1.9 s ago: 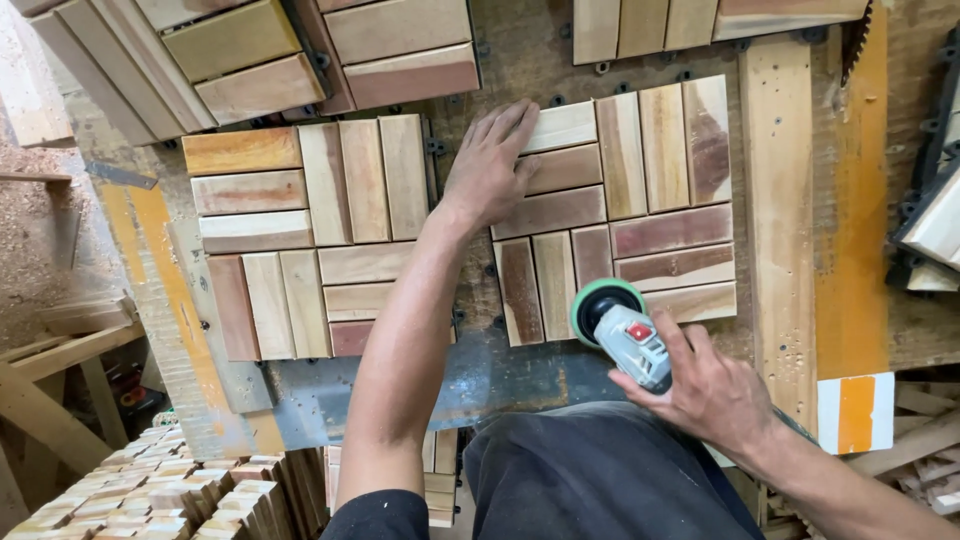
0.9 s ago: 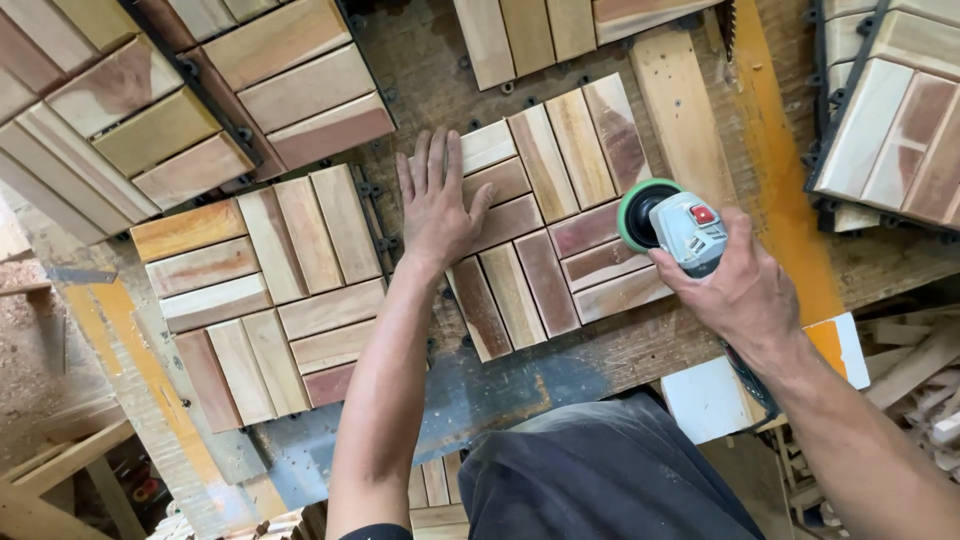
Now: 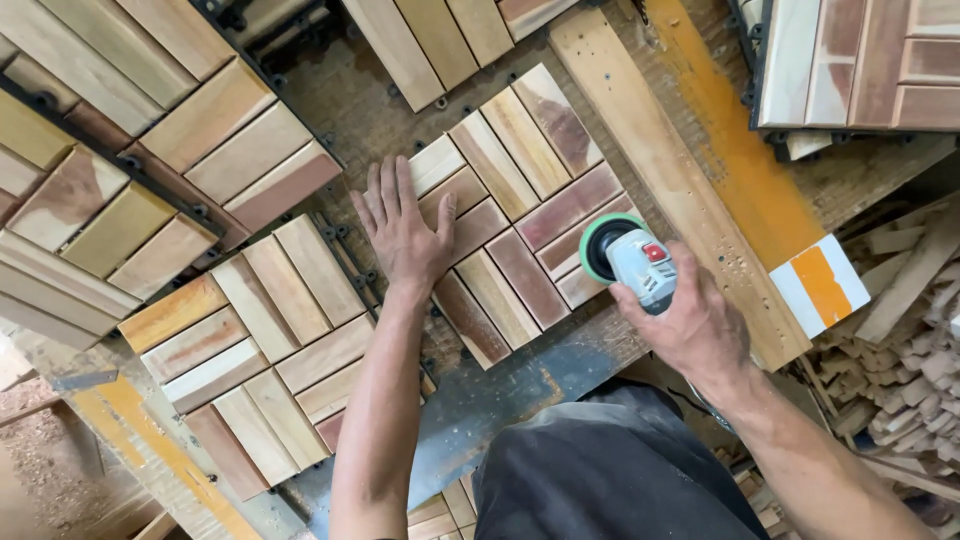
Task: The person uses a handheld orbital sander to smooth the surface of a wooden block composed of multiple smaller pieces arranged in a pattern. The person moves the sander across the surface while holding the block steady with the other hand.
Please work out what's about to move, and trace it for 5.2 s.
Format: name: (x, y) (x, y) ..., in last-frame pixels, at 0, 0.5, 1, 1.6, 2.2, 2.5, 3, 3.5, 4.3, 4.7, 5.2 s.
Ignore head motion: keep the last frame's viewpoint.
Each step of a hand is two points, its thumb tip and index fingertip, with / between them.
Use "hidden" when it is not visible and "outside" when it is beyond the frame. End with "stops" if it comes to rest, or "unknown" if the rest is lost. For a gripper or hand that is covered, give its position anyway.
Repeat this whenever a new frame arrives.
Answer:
handheld sander with green pad: (639, 266) (523, 363) (655, 280) (650, 202) (565, 234) (541, 237) (587, 112) (436, 169) (461, 313) (534, 341) (675, 239)
left hand: (453, 196)/(401, 159) (451, 195)/(400, 156) (449, 198)/(398, 160) (549, 283)/(497, 228) (528, 325)/(457, 291) (516, 332)/(442, 301) (537, 339)/(452, 301) (516, 357)/(468, 332) (438, 412)/(418, 393) (443, 378)/(421, 352) (516, 359)/(500, 336)
right hand: (622, 290)/(672, 245) (510, 412)/(540, 334) (638, 313)/(681, 266) (629, 230)/(678, 186) (554, 273)/(587, 206) (534, 281)/(559, 202) (570, 151)/(616, 88) (428, 207)/(458, 135) (473, 350)/(464, 277) (542, 383)/(538, 302) (659, 278)/(705, 211)

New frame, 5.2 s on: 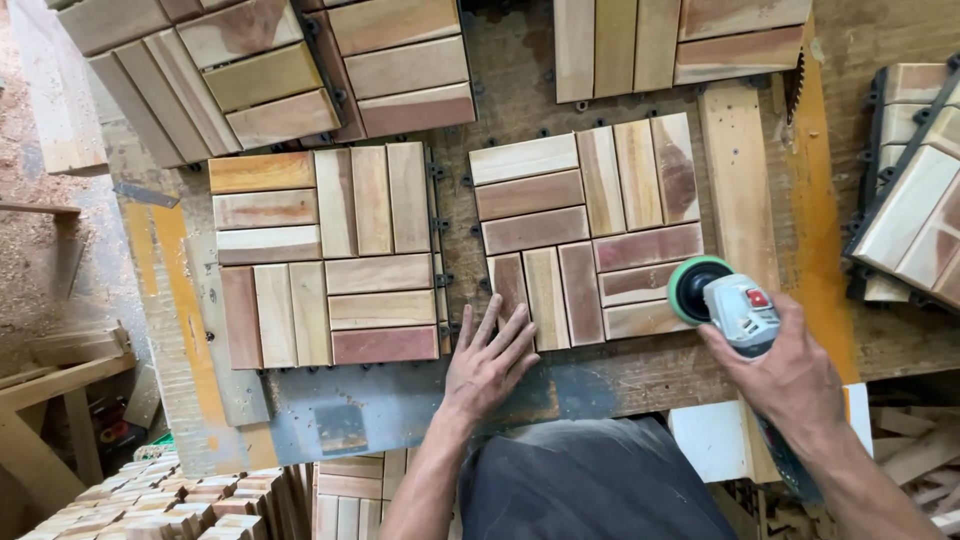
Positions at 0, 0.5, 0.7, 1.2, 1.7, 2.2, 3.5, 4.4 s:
handheld sander with green pad: (738, 312) (621, 325) (562, 342) (569, 217) (608, 349) (669, 187) (686, 182) (573, 160)
left hand: (540, 353)/(537, 325) (517, 382)/(507, 365) (493, 367)/(485, 346) (488, 318)/(487, 295) (564, 206)/(557, 151) (565, 200)/(548, 146) (564, 200)/(547, 147) (534, 206)/(487, 162)
right hand: (709, 338)/(775, 300) (604, 369)/(646, 294) (556, 377)/(580, 310) (550, 251)/(597, 189) (596, 392)/(623, 314) (641, 206)/(700, 179) (655, 218)/(718, 167) (550, 184)/(571, 121)

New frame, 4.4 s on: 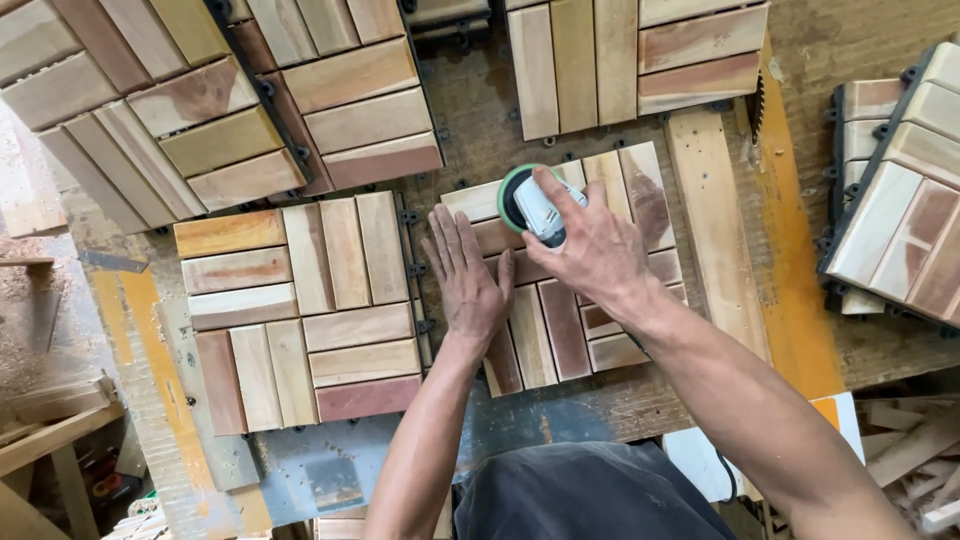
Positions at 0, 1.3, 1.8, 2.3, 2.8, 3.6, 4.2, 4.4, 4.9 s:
handheld sander with green pad: (543, 208) (603, 184) (499, 207) (653, 206) (705, 352) (552, 395) (721, 355) (684, 349) (704, 366)
wooden deck tile with reddish-brown slats: (564, 270) (570, 273) (568, 274) (573, 278) (574, 282) (589, 287) (584, 285) (578, 280) (622, 317)
left hand: (510, 250)/(459, 212) (527, 260)/(480, 214) (506, 290)/(443, 256) (522, 288)/(471, 243) (521, 286)/(474, 244) (514, 278)/(476, 248) (543, 409)/(481, 336) (522, 387)/(455, 326) (559, 407)/(507, 366)
right hand: (522, 234)/(538, 170) (577, 214)/(606, 148) (481, 240)/(486, 171) (625, 233)/(659, 170) (683, 377)/(718, 324) (538, 427)/(543, 369) (695, 380)/(737, 321) (659, 377)/(694, 314) (677, 404)/(725, 329)

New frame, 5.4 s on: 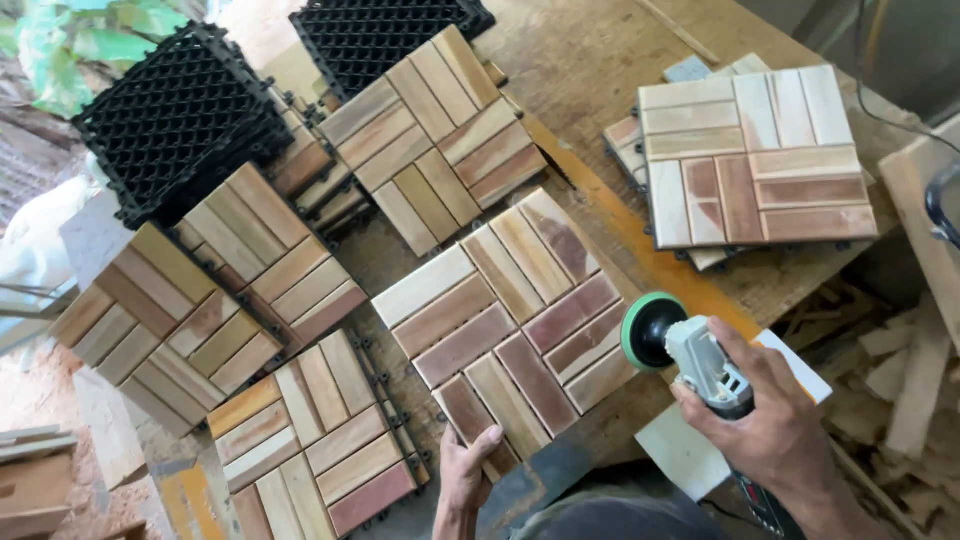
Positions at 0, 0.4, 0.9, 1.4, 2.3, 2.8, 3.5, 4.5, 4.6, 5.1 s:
handheld sander with green pad: (705, 364) (887, 408) (958, 410) (885, 374) (530, 404) (438, 444) (530, 382) (611, 268) (589, 270) (562, 282)
wooden deck tile with reddish-brown slats: (521, 327) (663, 248) (772, 189) (757, 167) stops
wooden deck tile with orange and pink slats: (305, 447) (305, 447) (305, 447) (305, 447) (305, 447) (322, 436) (437, 413) (513, 334) stops
left hand: (496, 425)/(484, 403) (620, 331)/(608, 308) (729, 237)/(707, 231) (665, 295)/(648, 275) (425, 474)/(392, 486) (373, 500)/(390, 516) (458, 507)/(440, 485) (530, 389)/(447, 373) (531, 389)/(448, 370) (516, 354)/(447, 334)
right hand: (683, 396)/(714, 325) (839, 430)/(919, 369) (905, 418)/outside (840, 393)/(924, 335) (533, 441)/(516, 367) (453, 479)/(416, 413) (534, 423)/(515, 347) (599, 298)/(612, 224) (576, 299)/(585, 231) (556, 309)/(555, 258)

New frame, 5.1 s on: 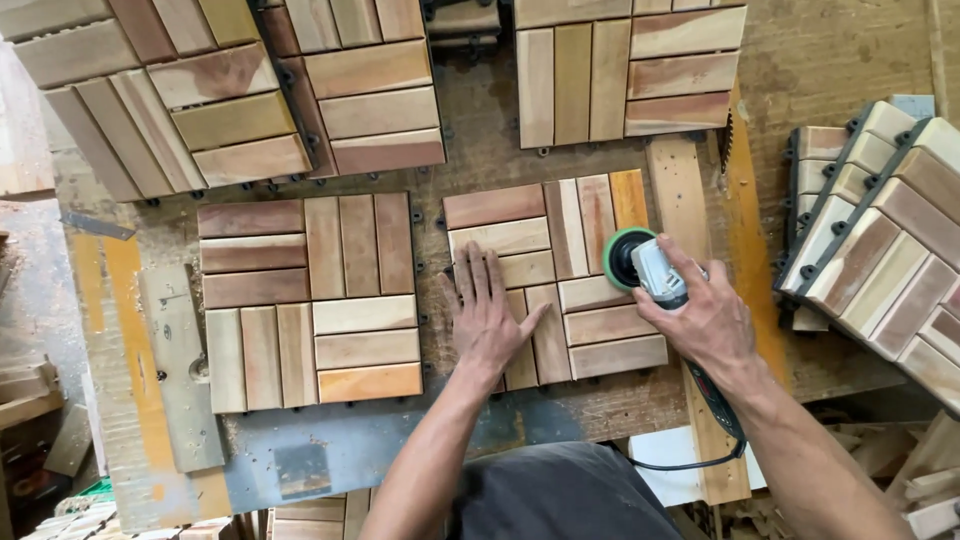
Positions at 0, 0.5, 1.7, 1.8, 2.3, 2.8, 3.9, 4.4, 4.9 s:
handheld sander with green pad: (658, 272) (668, 219) (662, 228) (665, 245) (631, 285) (663, 201) (594, 184) (651, 218) (616, 264)
left hand: (550, 308)/(491, 250) (551, 305)/(492, 246) (548, 303)/(494, 245) (549, 303)/(494, 245) (512, 276)/(485, 236) (543, 234)/(505, 179) (511, 221)/(496, 184) (514, 221)/(502, 188) (515, 218)/(503, 189)
right hand: (636, 297)/(664, 241) (650, 237)/(679, 188) (638, 254)/(668, 196) (644, 268)/(672, 213) (614, 313)/(634, 257) (643, 221)/(670, 170) (578, 211)/(598, 152) (627, 244)/(661, 187) (596, 292)/(621, 230)

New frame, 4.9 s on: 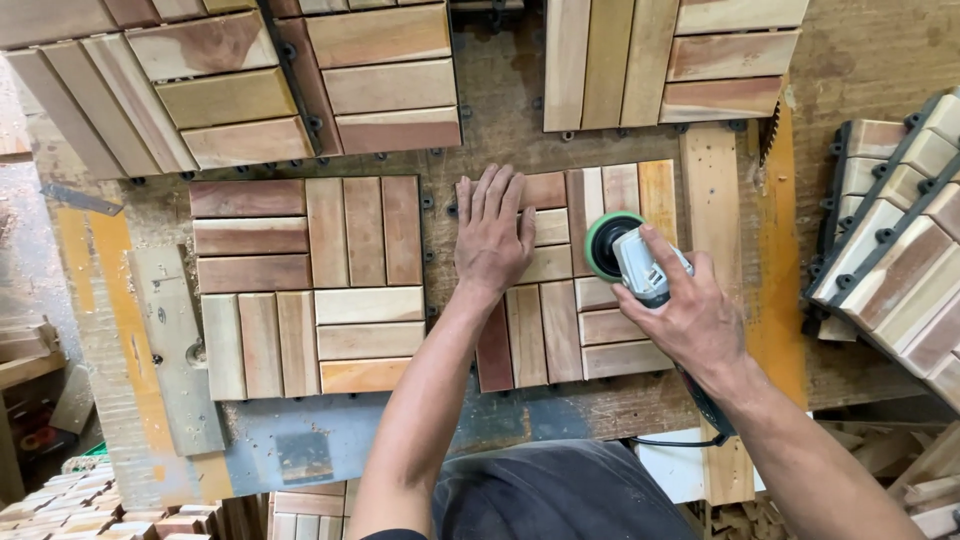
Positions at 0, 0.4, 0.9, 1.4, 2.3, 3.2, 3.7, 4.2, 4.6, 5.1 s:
handheld sander with green pad: (641, 266) (620, 234) (614, 266) (650, 203) (672, 209) (695, 258) (671, 192) (692, 183) (696, 261) (639, 315)
left hand: (532, 208)/(521, 176) (537, 206)/(521, 177) (542, 208)/(518, 175) (542, 208)/(518, 175) (572, 233)/(537, 171) (612, 235)/(631, 187) (583, 309)/(580, 247) (584, 301)/(580, 244) (600, 205)/(618, 169) (601, 205)/(622, 176)
right hand: (617, 294)/(649, 229) (599, 265)/(626, 198) (593, 299)/(610, 233) (622, 231)/(659, 164) (645, 226)/(680, 172) (667, 278)/(703, 227) (645, 204)/(681, 158) (662, 196)/(704, 141) (668, 283)/(713, 223) (613, 344)/(640, 286)

